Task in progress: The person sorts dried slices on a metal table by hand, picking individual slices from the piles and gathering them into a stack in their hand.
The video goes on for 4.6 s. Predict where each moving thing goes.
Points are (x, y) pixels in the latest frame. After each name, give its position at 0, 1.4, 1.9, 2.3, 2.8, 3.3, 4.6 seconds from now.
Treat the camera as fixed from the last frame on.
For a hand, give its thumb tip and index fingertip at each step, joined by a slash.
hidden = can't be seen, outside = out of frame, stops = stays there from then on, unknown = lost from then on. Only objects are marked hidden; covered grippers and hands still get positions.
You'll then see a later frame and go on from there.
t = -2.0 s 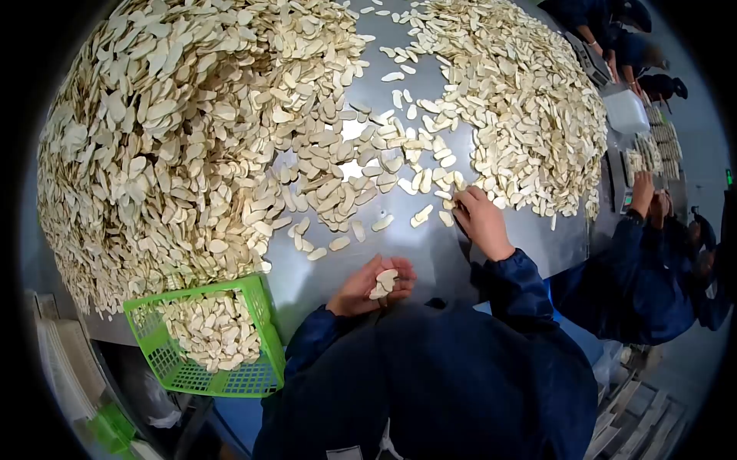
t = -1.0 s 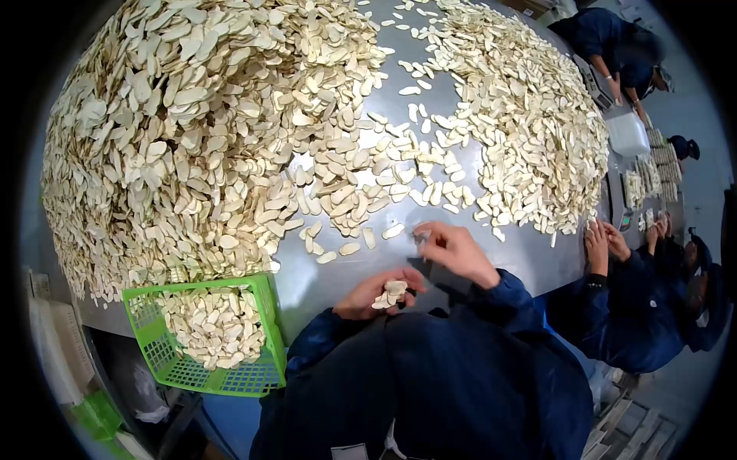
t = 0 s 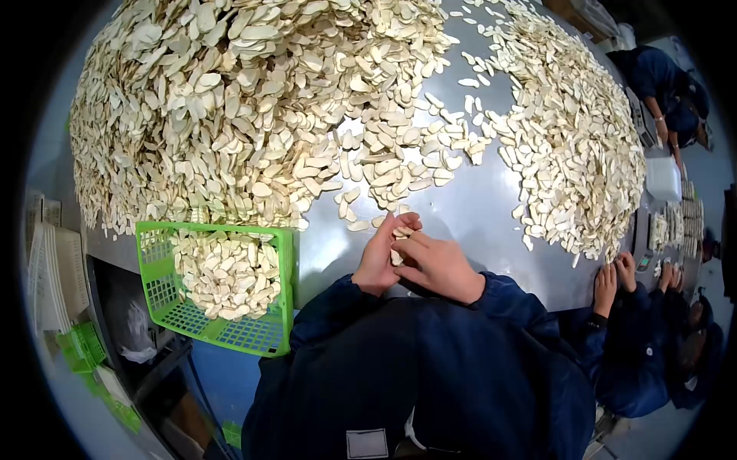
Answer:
handful of pale dried slices: (400, 244) (413, 275) (412, 276) (412, 277) (417, 277) (410, 287) (413, 284)
left hand: (387, 214)/(413, 218) (431, 257)/(430, 270) (431, 255)/(431, 270) (432, 256)/(432, 270) (428, 254)/(443, 271) (428, 272)/(440, 279) (433, 269)/(440, 275)
right hand: (400, 267)/(400, 251) (555, 162)/(549, 149) (469, 183)/(474, 174) (473, 196)/(474, 186) (434, 225)/(429, 215) (494, 179)/(496, 163) (418, 166)/(417, 147)

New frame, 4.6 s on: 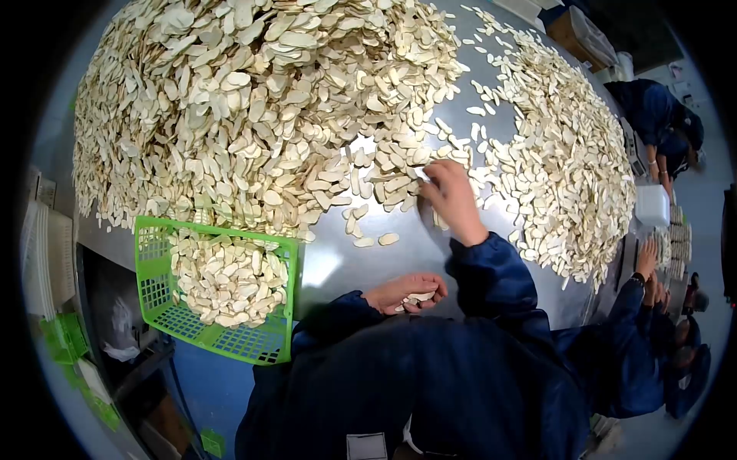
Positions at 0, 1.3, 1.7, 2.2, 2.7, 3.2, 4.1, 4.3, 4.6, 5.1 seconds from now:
handful of pale dried slices: (416, 300) (414, 300) (408, 316) (414, 304) stops
left hand: (435, 287)/(442, 293) (435, 285)/(439, 293) (433, 311)/(429, 324) (436, 289)/(440, 302) (436, 284)/(440, 299) stops
right hand: (427, 188)/(427, 170) (428, 229)/(428, 210) (348, 258)/(341, 244) (506, 178)/(510, 167) (431, 181)/(427, 173) (428, 101)/(428, 96) (423, 136)/(410, 121) (405, 157)/(379, 148) (457, 152)/(442, 148) (423, 146)/(432, 140)

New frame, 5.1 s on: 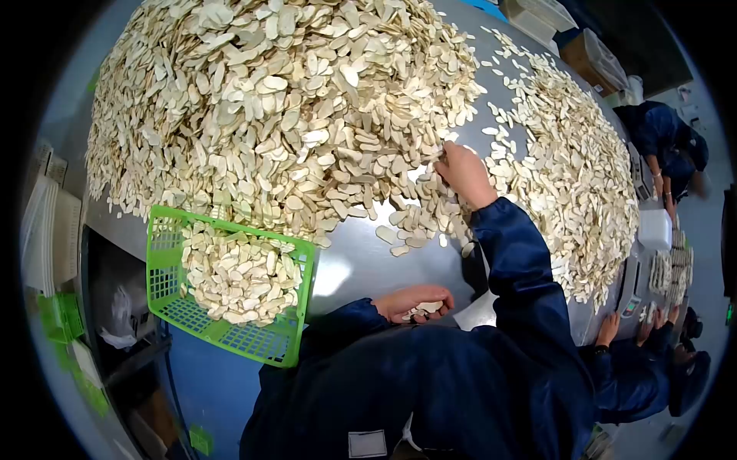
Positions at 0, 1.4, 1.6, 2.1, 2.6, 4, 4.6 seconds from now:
right hand: (440, 163)/(449, 158) (469, 215)/(469, 211) (465, 220)/(467, 210) (485, 213)/(487, 208) (468, 223)/(471, 222) (479, 185)/(478, 180) (465, 192)/(468, 187)

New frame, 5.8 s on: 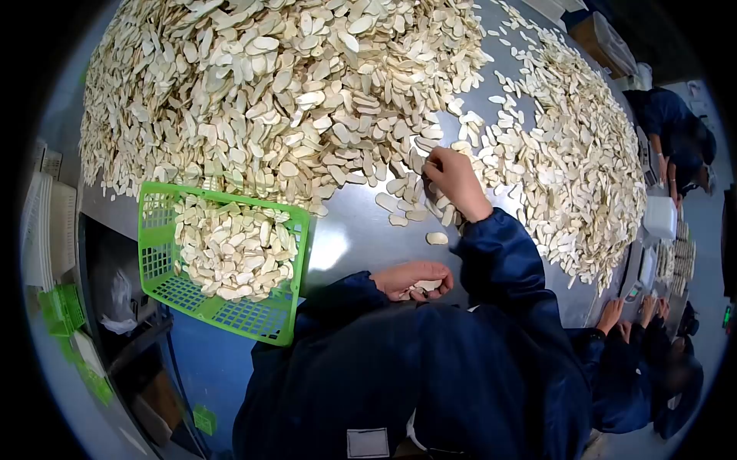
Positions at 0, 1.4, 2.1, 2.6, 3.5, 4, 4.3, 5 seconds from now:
handful of pale dried slices: (425, 286) (399, 284) (400, 285) (392, 287) (344, 312) hidden hidden hidden
left hand: (445, 272)/(447, 286) (414, 263)/(424, 265) (400, 262)/(416, 272) (400, 266)/(412, 275) (336, 278)/(347, 276) (395, 255)/(388, 222) (466, 246)/(464, 221) (474, 179)/(465, 181)
right hand: (427, 167)/(432, 165) (459, 231)/(457, 226) (427, 270)/(427, 261) (416, 224)/(421, 220) (419, 250)/(410, 241) (513, 235)/(517, 219) (501, 268)/(496, 250) (485, 259)/(474, 247)

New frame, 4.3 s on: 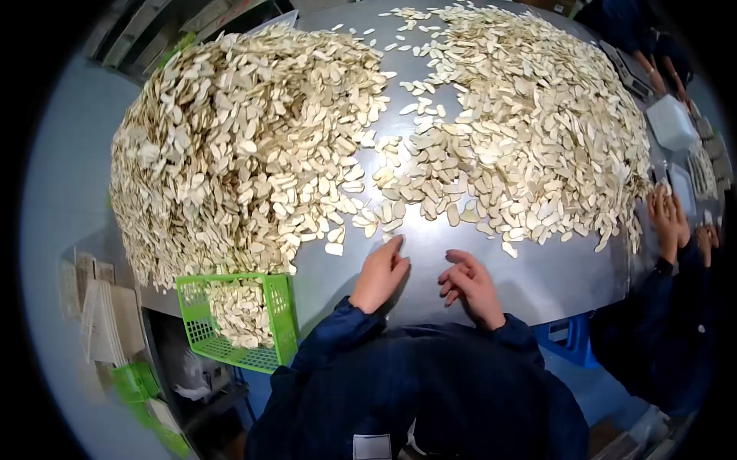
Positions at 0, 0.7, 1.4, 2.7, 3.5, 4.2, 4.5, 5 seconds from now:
left hand: (405, 262)/(400, 239) (396, 198)/(391, 202) (411, 230)/(412, 227) (475, 172)/(471, 173) (376, 262)/(376, 253) (429, 194)/(427, 163) (493, 149)/(494, 126) (501, 198)/(515, 197)
right hand: (452, 271)/(448, 254) (424, 268)/(414, 260) (438, 233)/(421, 232) (469, 212)/(460, 204) (450, 195)/(450, 179) (377, 277)/(369, 282) (385, 277)/(372, 279) (385, 273)/(374, 275)

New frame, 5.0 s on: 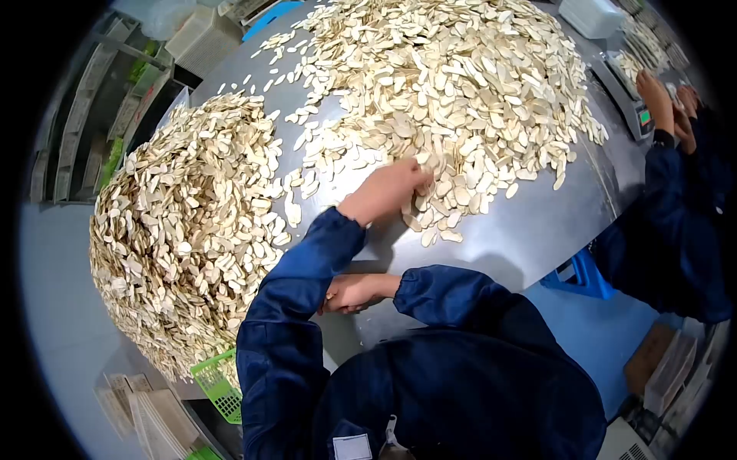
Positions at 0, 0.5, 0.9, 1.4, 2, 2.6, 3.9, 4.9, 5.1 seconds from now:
small bunch of pale dried slices: hidden hidden hidden hidden hidden hidden hidden (329, 278) (330, 297)
left hand: (412, 190)/(428, 180) (429, 280)/(449, 272) (453, 184)/(474, 157) (264, 247)/(239, 213) (404, 190)/(386, 160) (369, 130)/(334, 117) (290, 149)/(286, 144) (273, 205)/(265, 192) (259, 196)/(243, 183)
right hand: (330, 311)/(324, 315) (329, 311)/(323, 314) (327, 310)/(339, 312) (336, 352)/(332, 356) (349, 351)/(346, 355) (326, 335)/(314, 329) (323, 221)/(315, 223) (325, 270)/(324, 272) (326, 296)/(327, 300)

